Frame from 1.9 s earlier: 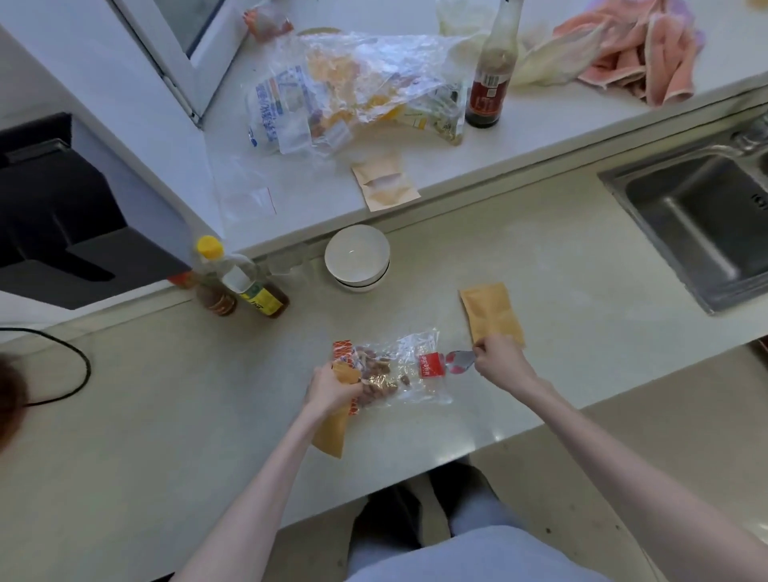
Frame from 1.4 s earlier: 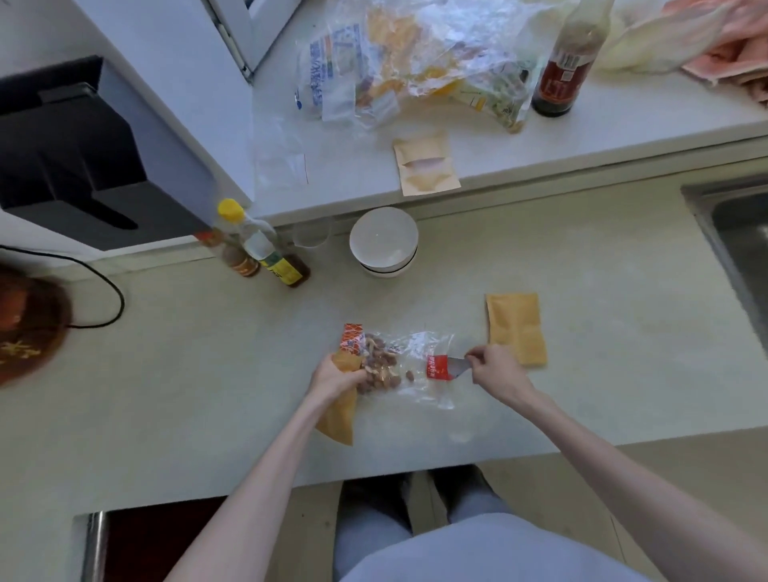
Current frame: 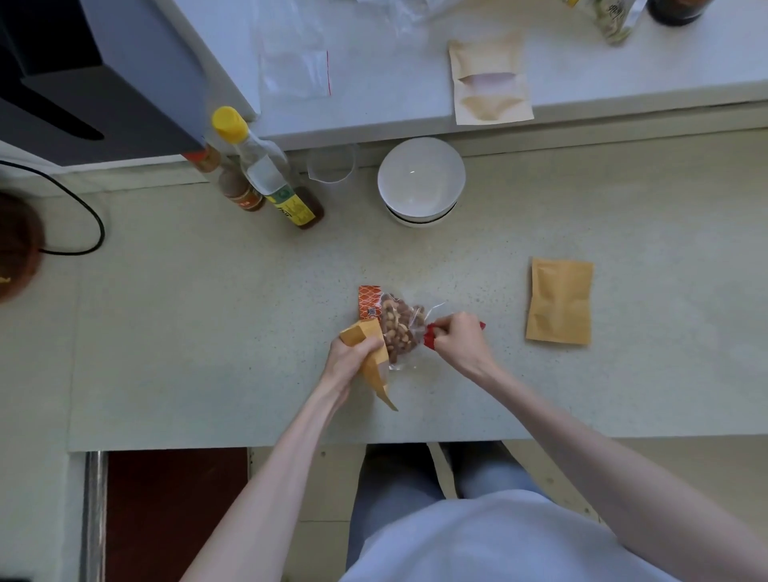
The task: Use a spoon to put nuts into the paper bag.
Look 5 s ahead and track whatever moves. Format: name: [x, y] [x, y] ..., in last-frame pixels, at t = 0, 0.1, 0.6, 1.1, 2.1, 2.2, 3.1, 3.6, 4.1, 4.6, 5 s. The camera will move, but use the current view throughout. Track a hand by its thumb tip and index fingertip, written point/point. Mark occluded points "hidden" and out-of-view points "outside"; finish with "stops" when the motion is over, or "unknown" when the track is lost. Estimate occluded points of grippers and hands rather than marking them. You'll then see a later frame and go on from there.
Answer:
white spoon with red floral pattern: [415, 329] [418, 329] [436, 335] [461, 334] [530, 334] [537, 330] [539, 264] [506, 274] [430, 286] [520, 327] [539, 362]
brown paper pouch with window: [371, 360] [371, 358] [367, 358] [366, 356] [364, 358] [362, 353] [443, 266] [415, 259] [373, 268] [348, 284] [375, 298]
clear plastic bag of nuts: [400, 326] [400, 326] [411, 324] [415, 324] [421, 329] stops
left hand: [383, 340]/[381, 339] [381, 339]/[380, 338] [378, 337]/[378, 339] [375, 334]/[376, 335] [379, 336]/[376, 328] [381, 334]/[356, 316] [472, 285]/[464, 238] [448, 292]/[442, 231] [416, 298]/[390, 243] [387, 307]/[354, 251] [393, 327]/[382, 283]
right hand: [440, 337]/[437, 352] [441, 339]/[437, 349] [460, 335]/[448, 332] [493, 329]/[479, 328] [565, 335]/[549, 333] [572, 331]/[556, 330] [604, 242]/[578, 256] [571, 227]/[541, 278] [518, 254]/[505, 278] [624, 346]/[580, 338] [618, 376]/[576, 376]

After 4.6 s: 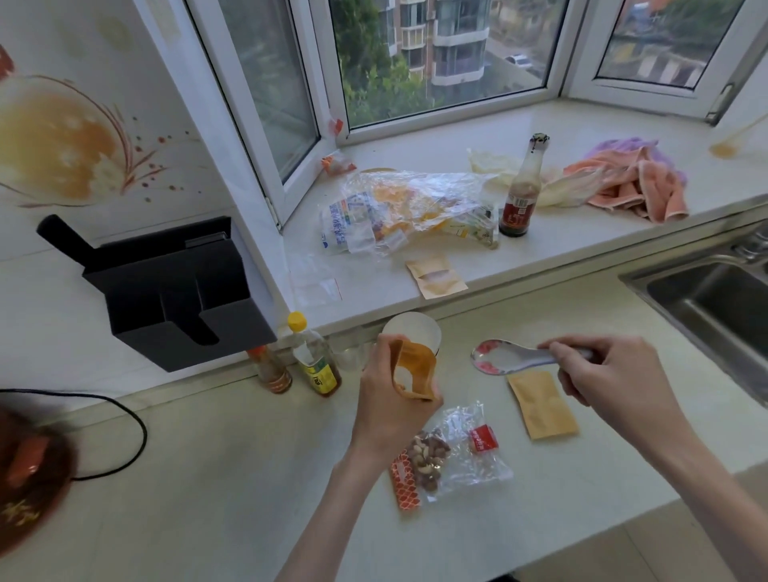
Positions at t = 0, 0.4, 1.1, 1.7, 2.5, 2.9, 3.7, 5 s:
white spoon with red floral pattern: [509, 358] [532, 394] [511, 417] [465, 431] [431, 449] [435, 460] [466, 466] [529, 433]
brown paper pouch with window: [412, 371] [421, 391] [396, 474] [394, 483] [395, 491] [394, 492] [390, 489] [414, 436]
clear plastic bag of nuts: [446, 456] [446, 456] [446, 456] [446, 456] [422, 464] [424, 469] [436, 471] [447, 473]
left hand: [435, 383]/[414, 347] [436, 413]/[425, 376] [419, 470]/[400, 446] [413, 465]/[390, 447] [412, 472]/[401, 456] [413, 471]/[396, 454] [407, 472]/[401, 460] [438, 454]/[420, 426]
right hand: [554, 347]/[535, 350] [574, 384]/[554, 391] [531, 414]/[531, 428] [485, 422]/[488, 436] [455, 448]/[447, 461] [459, 456]/[445, 460] [493, 459]/[483, 461] [558, 429]/[548, 431]

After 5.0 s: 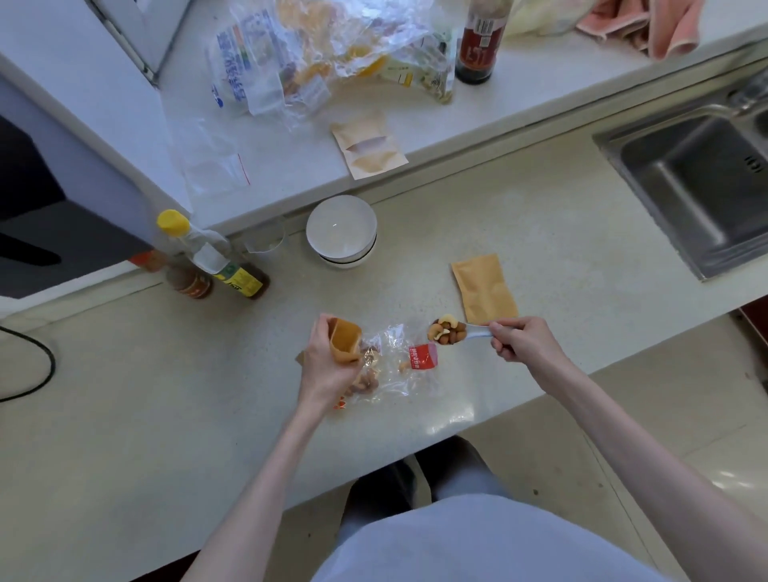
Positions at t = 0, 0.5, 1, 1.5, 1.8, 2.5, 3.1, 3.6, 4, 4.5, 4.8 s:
white spoon with red floral pattern: [462, 331] [414, 273] [350, 291] [335, 313] [337, 309] [462, 312] [442, 352] [409, 368] [385, 380] [373, 385] [380, 382]
brown paper pouch with window: [340, 343] [348, 293] [300, 294] [309, 313] [308, 320] [337, 340] [327, 405] [342, 403] [344, 404] [335, 411] [329, 415]
clear plastic bag of nuts: [388, 366] [388, 366] [388, 366] [388, 366] [388, 366] [388, 366] [388, 366] [388, 366] [368, 369] [368, 372] [371, 376]
left hand: [366, 358]/[345, 333] [375, 304]/[348, 269] [335, 310]/[298, 276] [342, 334]/[300, 295] [349, 330]/[300, 295] [362, 355]/[339, 323] [348, 387]/[325, 369] [350, 385]/[337, 372] [350, 391]/[344, 379] [340, 397]/[334, 390] [334, 398]/[332, 389]
right hand: [492, 326]/[482, 328] [453, 252]/[437, 261] [388, 263]/[374, 278] [371, 277]/[370, 299] [382, 270]/[369, 294] [501, 293]/[487, 306] [468, 344]/[472, 356] [432, 358]/[436, 370] [412, 371]/[413, 385] [402, 381]/[395, 387] [398, 374]/[397, 375]

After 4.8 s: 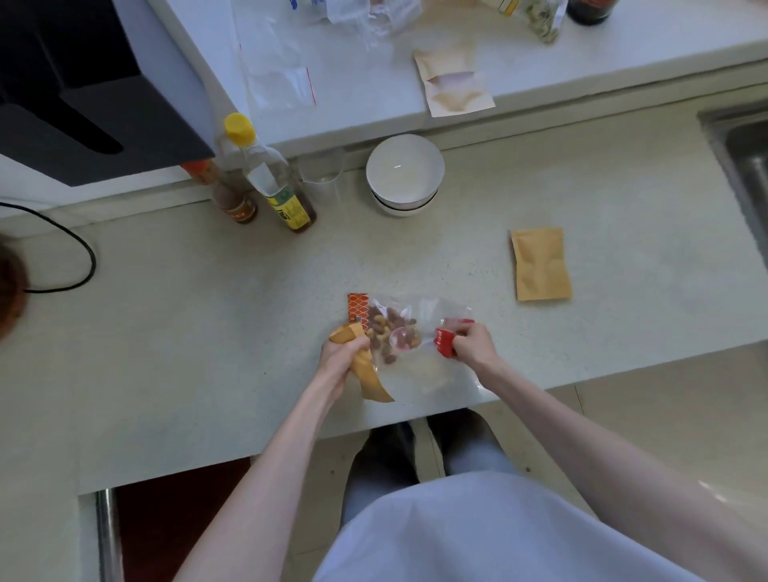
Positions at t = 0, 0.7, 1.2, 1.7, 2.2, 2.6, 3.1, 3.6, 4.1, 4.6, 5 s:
white spoon with red floral pattern: [416, 340] [498, 340] [515, 270] [515, 172] [530, 163] [514, 311] [461, 318] [420, 336] [399, 347] [421, 352] [461, 343]
brown paper pouch with window: [362, 362] [356, 364] [427, 282] [440, 195] [440, 205] [354, 342] [349, 356] [359, 368] stops
clear plastic bag of nuts: [404, 332] [405, 335] [405, 335] [405, 335] [405, 335] [405, 335] [405, 335] [405, 335] [394, 339] [408, 345] [412, 348]
left hand: [370, 347]/[369, 337] [372, 347]/[356, 330] [444, 307]/[433, 267] [472, 216]/[448, 168] [475, 224]/[443, 178] [379, 339]/[357, 315] [372, 336]/[346, 317] [379, 346]/[358, 325] [377, 351]/[361, 331] stops
right hand: [437, 335]/[435, 335] [533, 345]/[519, 343] [561, 254]/[549, 266] [562, 138]/[539, 161] [590, 149]/[565, 147] [546, 306]/[551, 327] [487, 317]/[481, 330] [443, 334]/[448, 350] [424, 352]/[420, 363] [448, 352]/[440, 341] [489, 340]/[475, 339]

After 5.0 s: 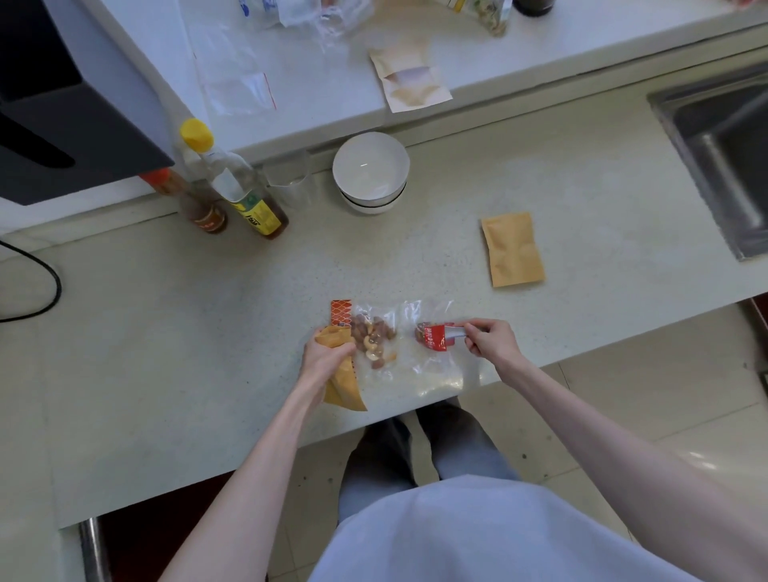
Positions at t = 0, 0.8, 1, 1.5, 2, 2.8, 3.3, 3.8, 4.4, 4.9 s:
white spoon with red floral pattern: [442, 334] [486, 277] [474, 224] [463, 117] [439, 81] [487, 243] [470, 315] [489, 311] [615, 317] [597, 240]
brown paper pouch with window: [342, 370] [356, 303] [389, 253] [399, 156] [392, 139] [337, 253] [343, 285] [412, 284] [533, 288] [553, 263]
left hand: [356, 347]/[345, 333] [382, 316]/[362, 291] [412, 269]/[394, 237] [428, 174]/[403, 121] [433, 164]/[391, 92] [376, 263]/[335, 214] [339, 271]/[334, 197] [405, 215]/[410, 182] [514, 277]/[525, 275] [542, 255]/[538, 255]
right hand: [468, 328]/[455, 328] [521, 265]/[508, 270] [518, 205]/[501, 211] [523, 72]/[508, 98] [491, 36]/[471, 48] [555, 90]/[509, 175] [438, 204]/[425, 244] [438, 234]/[447, 254] [565, 265]/[576, 277] [584, 241]/[581, 249]

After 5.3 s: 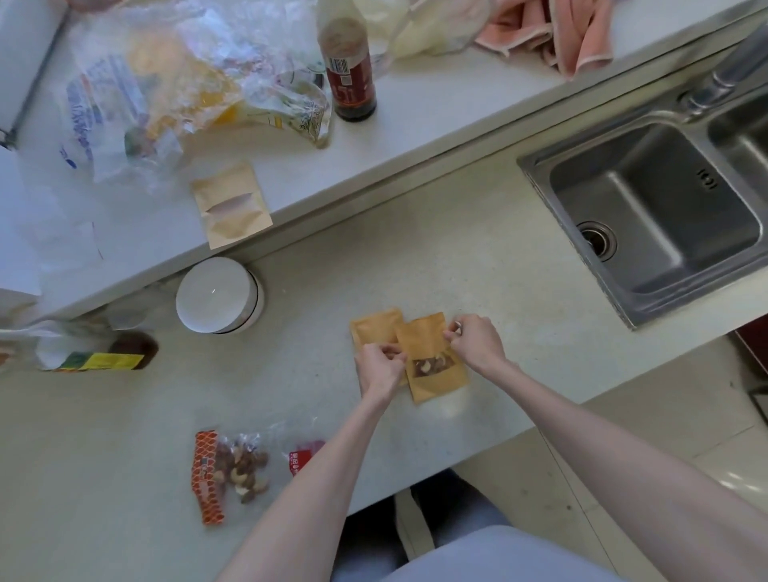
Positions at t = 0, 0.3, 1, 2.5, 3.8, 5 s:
white spoon with red floral pattern: [457, 329] [460, 327] [408, 352] [366, 258] [196, 478] outside
brown paper pouch with window: [232, 205] [232, 205] [232, 205] [222, 150] [79, 301] outside
left hand: [404, 354]/[401, 353] [399, 351]/[398, 349] [277, 391]/[285, 378] [182, 166]/[203, 160] [34, 375]/[5, 242] outside
right hand: [447, 333]/[451, 341] [462, 330]/[459, 336] [410, 306]/[404, 333] [356, 202]/[358, 230] outside/[125, 296] outside

